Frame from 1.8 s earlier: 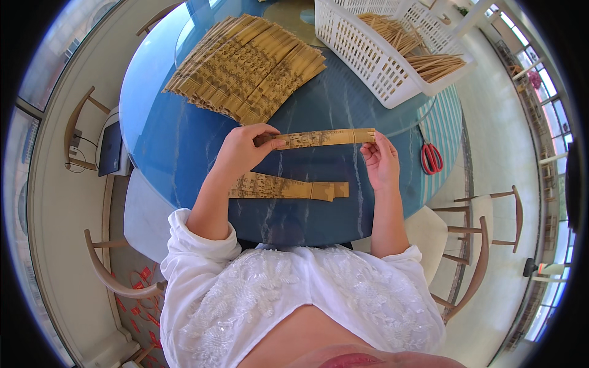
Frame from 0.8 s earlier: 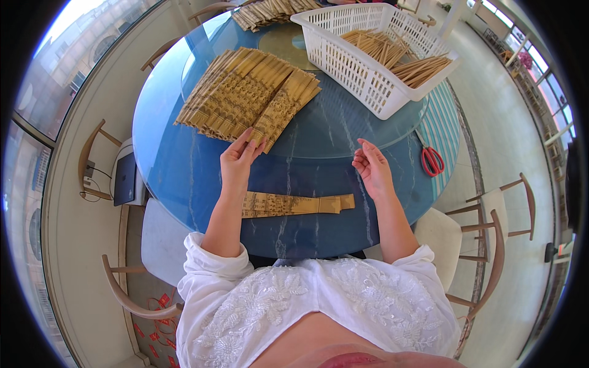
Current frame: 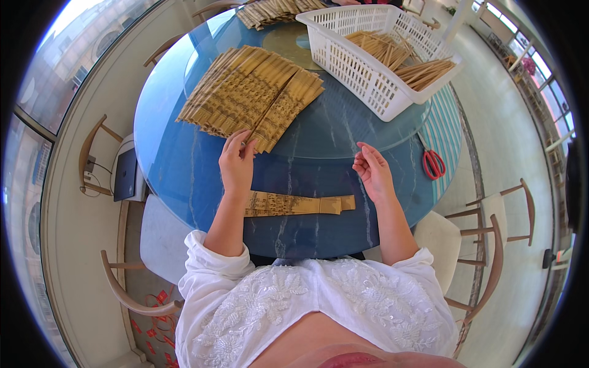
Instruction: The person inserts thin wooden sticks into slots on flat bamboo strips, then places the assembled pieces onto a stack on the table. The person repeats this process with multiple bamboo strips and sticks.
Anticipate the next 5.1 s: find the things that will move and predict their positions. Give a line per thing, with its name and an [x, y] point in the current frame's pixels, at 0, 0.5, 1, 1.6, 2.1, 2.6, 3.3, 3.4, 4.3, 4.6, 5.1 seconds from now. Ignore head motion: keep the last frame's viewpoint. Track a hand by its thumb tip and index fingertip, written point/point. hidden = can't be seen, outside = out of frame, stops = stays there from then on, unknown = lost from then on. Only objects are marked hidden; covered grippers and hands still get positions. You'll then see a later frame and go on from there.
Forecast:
wooden chopstick: hidden hidden hidden hidden hidden [377, 34] [408, 58] [386, 105] [313, 173] [315, 174] [324, 184]
wooden chopstick: hidden hidden hidden hidden hidden [381, 35] [413, 47] [392, 96] [318, 171] [328, 178] [354, 170]
left hand: [253, 141]/[249, 133] [306, 197]/[304, 180] [308, 209]/[302, 196] [308, 206]/[301, 198] [307, 199]/[306, 196] [311, 198]/[309, 196] [309, 170]/[309, 168] [308, 166]/[313, 163] [317, 181]/[325, 179] [317, 182]/[327, 177] [321, 197]/[330, 193]
right hand: [366, 147]/[358, 144] [383, 133]/[380, 121] [389, 69]/[386, 65] [358, 70]/[356, 70] [356, 58]/[355, 60] [377, 32]/[380, 32] [431, 7]/[427, 16] [402, 34]/[402, 47] [331, 162]/[325, 147] [339, 167]/[331, 159] [345, 163]/[338, 159]

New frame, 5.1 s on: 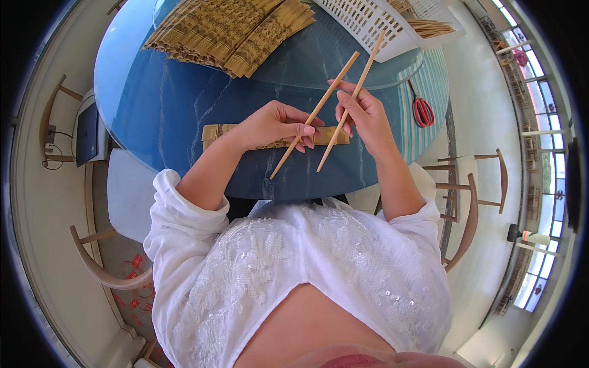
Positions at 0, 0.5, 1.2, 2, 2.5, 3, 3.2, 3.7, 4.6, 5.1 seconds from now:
wooden chopstick: [316, 114] [388, 137] [399, 140] [398, 139] [399, 139] [398, 139] stops
wooden chopstick: [352, 101] [416, 141] [418, 147] stops
left hand: [312, 127]/[321, 126] [316, 140]/[324, 130] [320, 146]/[324, 136] [320, 147]/[325, 137] [320, 144]/[322, 138] stops
right hand: [343, 92]/[333, 88] [425, 126]/[415, 126] [428, 136]/[419, 135] [423, 136]/[416, 134] stops

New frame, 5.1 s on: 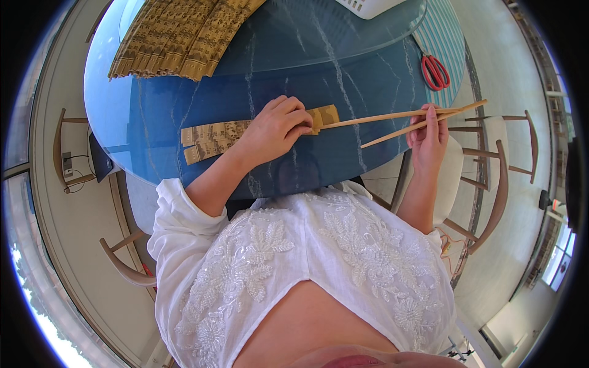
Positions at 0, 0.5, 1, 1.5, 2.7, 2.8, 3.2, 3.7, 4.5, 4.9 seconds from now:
printed tan chopstick sleeve: [253, 128] [252, 127] [253, 129] [254, 127] [243, 120] [244, 121] [238, 119] stops
wooden chopstick: [401, 114] [400, 113] [358, 116] [362, 108] hidden hidden hidden hidden hidden hidden
wooden chopstick: [426, 121] [424, 121] [391, 122] [394, 113] [338, 115] [337, 115] [394, 101] [396, 100] [384, 88] [347, 85]
left hand: [306, 129]/[307, 124] [306, 128]/[304, 123] [304, 124]/[304, 117] [289, 112]/[286, 111] [278, 104]/[273, 101] [278, 104]/[274, 101] [273, 101]/[268, 99] [278, 105]/[272, 104] [271, 100]/[268, 99] [270, 97]/[264, 98]
right hand: [433, 109]/[423, 106] [433, 109]/[422, 105] [400, 109]/[388, 106] [401, 101]/[387, 99] [331, 106]/[329, 105] [327, 107]/[326, 106] [412, 93]/[396, 90] [402, 94]/[388, 91] [443, 93]/[442, 74] [403, 78]/[417, 63]

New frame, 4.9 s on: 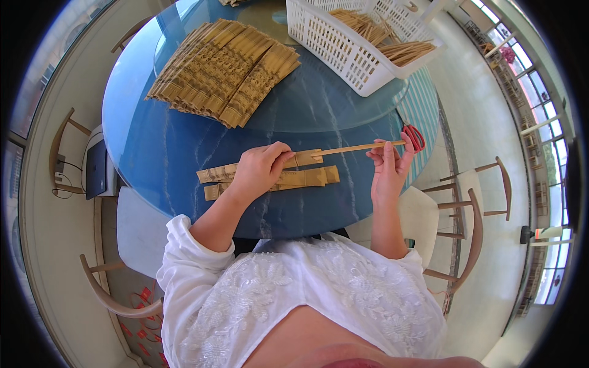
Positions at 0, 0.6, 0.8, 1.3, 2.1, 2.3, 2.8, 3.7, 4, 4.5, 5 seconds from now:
printed tan chopstick sleeve: [260, 166] [254, 157] [280, 137] [305, 132] [308, 116] [309, 115] [312, 112] [311, 112] [308, 115] [318, 116] [305, 108]
wooden chopstick: [348, 149] [300, 132] [326, 123] hidden hidden hidden hidden hidden hidden hidden hidden
left hand: [290, 153]/[286, 153] [273, 141]/[270, 138] [264, 141]/[261, 136] [255, 141]/[254, 142] [242, 124]/[244, 118] [239, 124]/[241, 118] [241, 125]/[242, 118] [246, 128]/[247, 121] [251, 127]/[253, 121] [262, 138]/[266, 141] [248, 127]/[251, 135]
right hand: [390, 144]/[400, 131] [334, 118]/[342, 106] [364, 113]/[373, 102] [392, 112]/[402, 105] [393, 109]/[399, 103] [388, 108]/[395, 102] [362, 109]/[371, 98] [357, 107]/[365, 98] [361, 107]/[366, 101] [370, 105]/[373, 99] [367, 104]/[369, 97]

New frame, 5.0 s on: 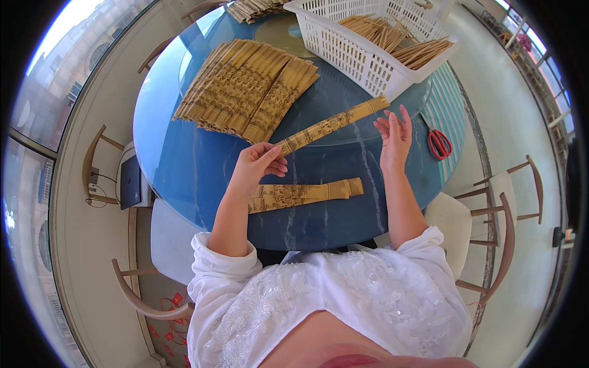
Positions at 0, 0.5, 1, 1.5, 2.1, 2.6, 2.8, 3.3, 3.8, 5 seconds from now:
printed tan chopstick sleeve: [331, 124] [276, 98] [270, 97] [270, 97] hidden hidden hidden hidden hidden hidden
left hand: [277, 145]/[281, 152] [242, 129]/[246, 129] [240, 127]/[231, 129] [240, 128]/[233, 130] [304, 174]/[302, 165] [311, 203]/[314, 184] [312, 201]/[313, 183] stops
right hand: [394, 115]/[396, 107] [386, 118]/[384, 110] [386, 118]/[383, 110] [384, 118]/[381, 109] [378, 120]/[376, 111] [376, 120]/[374, 112] [376, 120]/[374, 113] [405, 46]/[403, 33] [358, 42]/[353, 39] [354, 48]/[351, 48]

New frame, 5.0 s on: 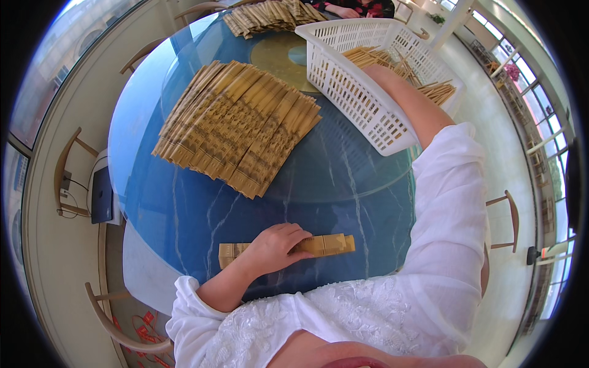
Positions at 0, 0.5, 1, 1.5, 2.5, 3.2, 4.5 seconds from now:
wooden chopstick: hidden [422, 19] [391, 169] [372, 184] [326, 162] [343, 201] [361, 236]
wooden chopstick: hidden [428, 28] [395, 181] [373, 194] [351, 208] [371, 193] [379, 198]
left hand: [310, 254]/[308, 238] [312, 248]/[309, 230] [315, 246]/[313, 227] [312, 248]/[308, 228] [298, 208]/[292, 205] [310, 220]/[304, 219] [328, 245]/[331, 229]
right hand: [360, 88]/[356, 87] [441, 28]/[440, 26] [440, 171]/[434, 169] [408, 177]/[402, 177] [386, 177]/[373, 175] [406, 175]/[396, 169] [410, 177]/[398, 172]

